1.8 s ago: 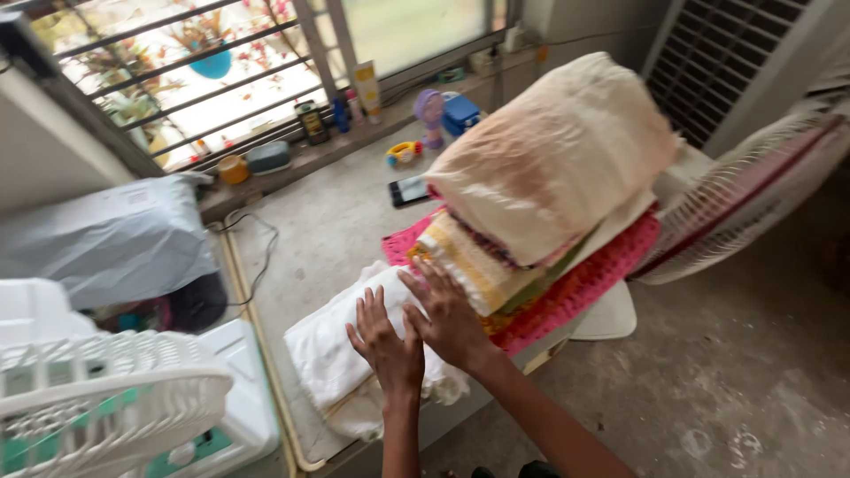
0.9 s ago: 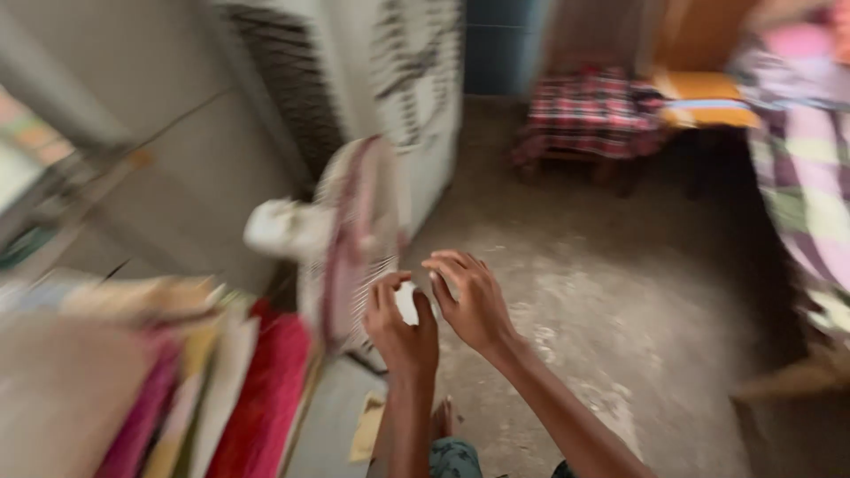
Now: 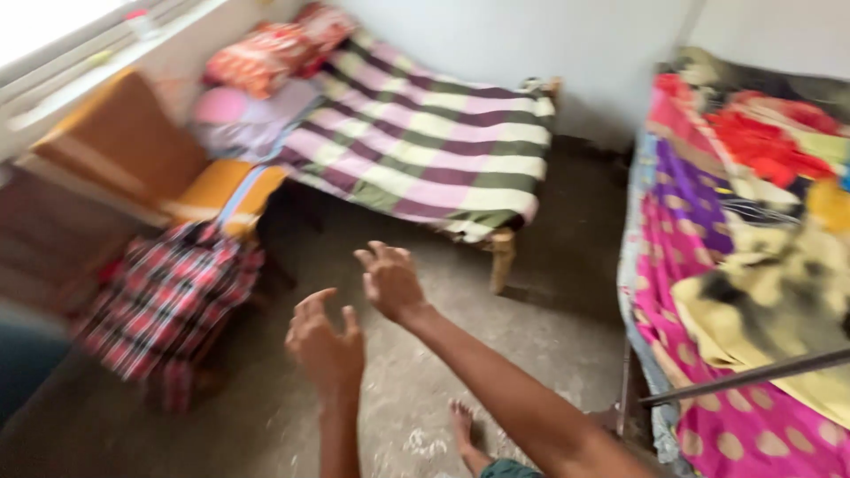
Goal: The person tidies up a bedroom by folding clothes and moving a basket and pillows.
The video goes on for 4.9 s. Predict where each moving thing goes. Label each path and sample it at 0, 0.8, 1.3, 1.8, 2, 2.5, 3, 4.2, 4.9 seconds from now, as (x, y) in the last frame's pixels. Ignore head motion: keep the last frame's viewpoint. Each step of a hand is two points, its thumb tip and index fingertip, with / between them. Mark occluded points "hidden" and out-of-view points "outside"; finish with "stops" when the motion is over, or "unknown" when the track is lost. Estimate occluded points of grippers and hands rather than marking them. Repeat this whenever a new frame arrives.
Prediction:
light green folded cloth: (813, 142) (813, 142) (813, 142) (813, 142) (813, 142) (813, 142) (813, 142) (813, 142) outside
left hand: (347, 310)/(328, 291) (510, 121)/(506, 103) (684, 34)/(693, 1) outside outside (781, 14)/outside (817, 36)/outside outside (849, 181)/outside
right hand: (366, 275)/(360, 249) (535, 70)/(537, 45) outside (754, 2)/outside outside (782, 22)/(807, 1) (826, 63)/(843, 52) outside outside

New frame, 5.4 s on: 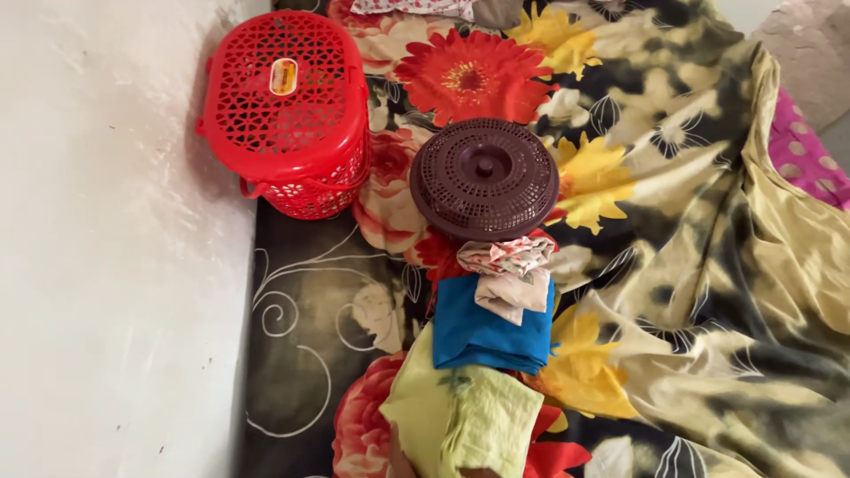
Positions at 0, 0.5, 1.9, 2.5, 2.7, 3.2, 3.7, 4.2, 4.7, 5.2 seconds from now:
light green folded cloth: (465, 412) (469, 415) (472, 434) outside outside outside outside outside outside outside
left hand: (411, 408)/(399, 389) (457, 424)/(430, 386) (434, 438)/(429, 424) outside outside outside outside outside outside outside

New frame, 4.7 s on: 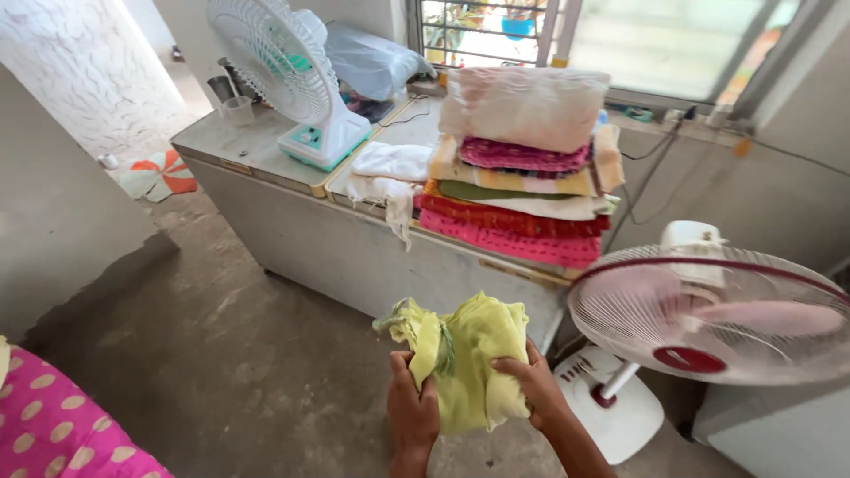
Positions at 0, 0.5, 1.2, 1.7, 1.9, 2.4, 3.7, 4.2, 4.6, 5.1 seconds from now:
light green folded cloth: (467, 361) (385, 238) (370, 129) (372, 143) (382, 152) (382, 152) hidden hidden hidden hidden
left hand: (427, 371)/(417, 360) (357, 235)/(348, 232) (352, 125)/(348, 111) (346, 143)/(339, 121) (373, 140)/(368, 119) (391, 159)/(389, 146) (542, 416)/(568, 414) outside outside unknown
right hand: (495, 363)/(501, 331) (402, 243)/(415, 221) (375, 129)/(386, 117) (406, 146)/(418, 117) (390, 146)/(401, 132) (396, 155)/(414, 142) (544, 475)/outside outside unknown

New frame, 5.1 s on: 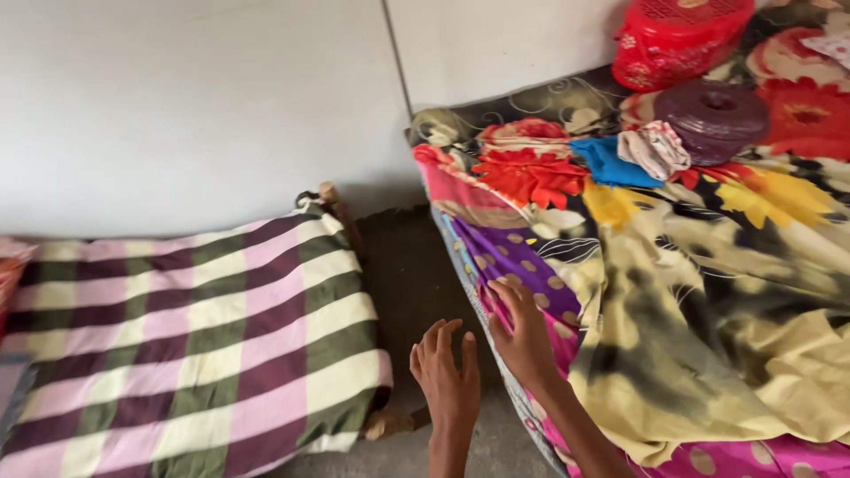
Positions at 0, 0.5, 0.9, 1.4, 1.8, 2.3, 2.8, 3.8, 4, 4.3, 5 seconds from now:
blue folded cloth: (611, 162) (611, 162) (611, 162) (611, 162) (611, 162) (586, 154) (544, 181) (565, 82) (501, 122) (511, 123) (530, 232)
left hand: (468, 338)/(454, 323) (504, 204)/(499, 197) (533, 143)/(532, 136) (574, 128)/(578, 105) (533, 156)/(535, 137) (535, 196)/(528, 210) (531, 184)/(540, 194) (530, 151)/(540, 167) (524, 137)/(539, 157) (517, 131)/(535, 149) (560, 204)/(566, 243)
right hand: (492, 315)/(494, 281) (539, 207)/(549, 180) (560, 158)/(574, 136) (580, 154)/(596, 133) (596, 170)/(621, 156) (570, 173)/(573, 166) (556, 188)/(561, 199) (542, 95)/(553, 81) (499, 96)/(514, 91) (518, 87)/(533, 101) (556, 233)/(567, 255)

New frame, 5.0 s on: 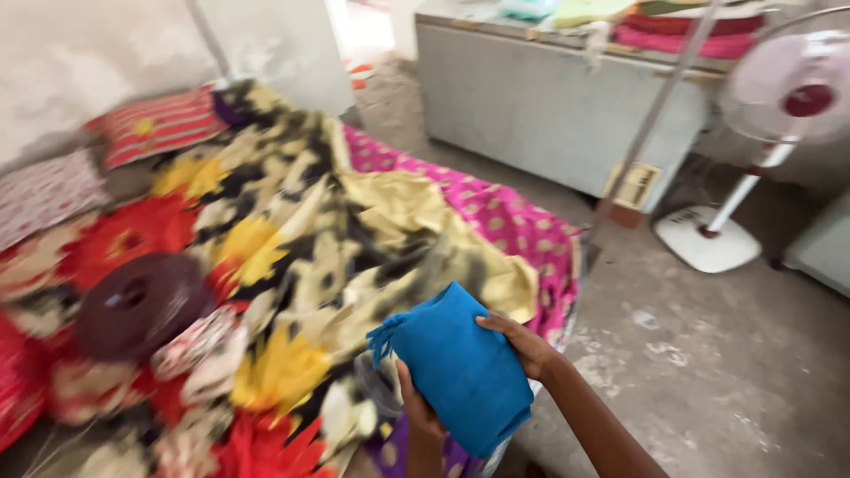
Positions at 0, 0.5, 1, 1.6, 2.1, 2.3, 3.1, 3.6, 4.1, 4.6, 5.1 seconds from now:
blue folded cloth: (458, 368) (705, 288) (841, 204) (836, 81) (769, 23) (720, 4) outside outside outside stops
left hand: (399, 360)/(432, 340) (645, 264)/(653, 265) (782, 186)/(798, 204) (785, 84)/(796, 102) (722, 38)/(727, 49) (680, 26)/(684, 29) outside outside (580, 10)/(573, 3) (548, 12)/outside (551, 27)/(533, 24)
right hand: (479, 317)/(465, 319) (739, 253)/(711, 259) outside outside/(845, 85) (792, 14)/(767, 30) (756, 14)/(728, 30) outside outside (583, 8)/outside outside (554, 21)/(542, 11)

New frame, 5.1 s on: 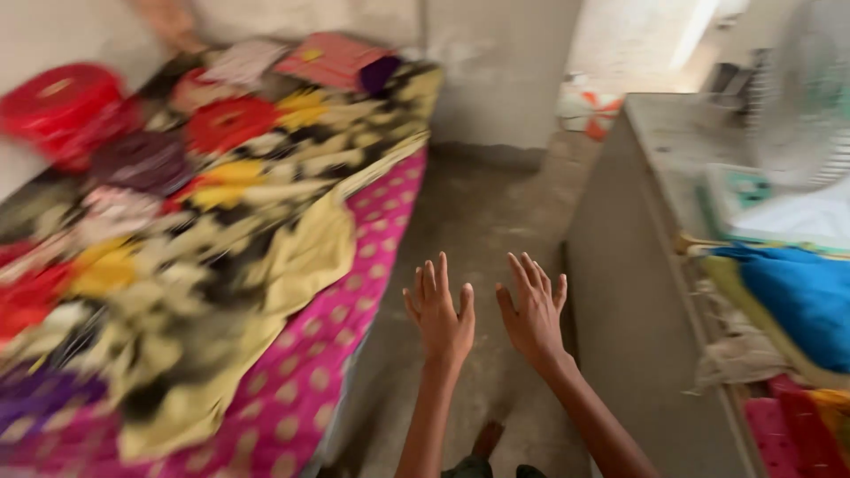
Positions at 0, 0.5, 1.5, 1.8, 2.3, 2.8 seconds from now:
left hand: (467, 287)/(440, 256) outside outside outside outside (15, 223)/(11, 211)
right hand: (498, 287)/(512, 256) (290, 477)/(271, 445) outside outside (28, 240)/(24, 215) (67, 220)/(70, 200)

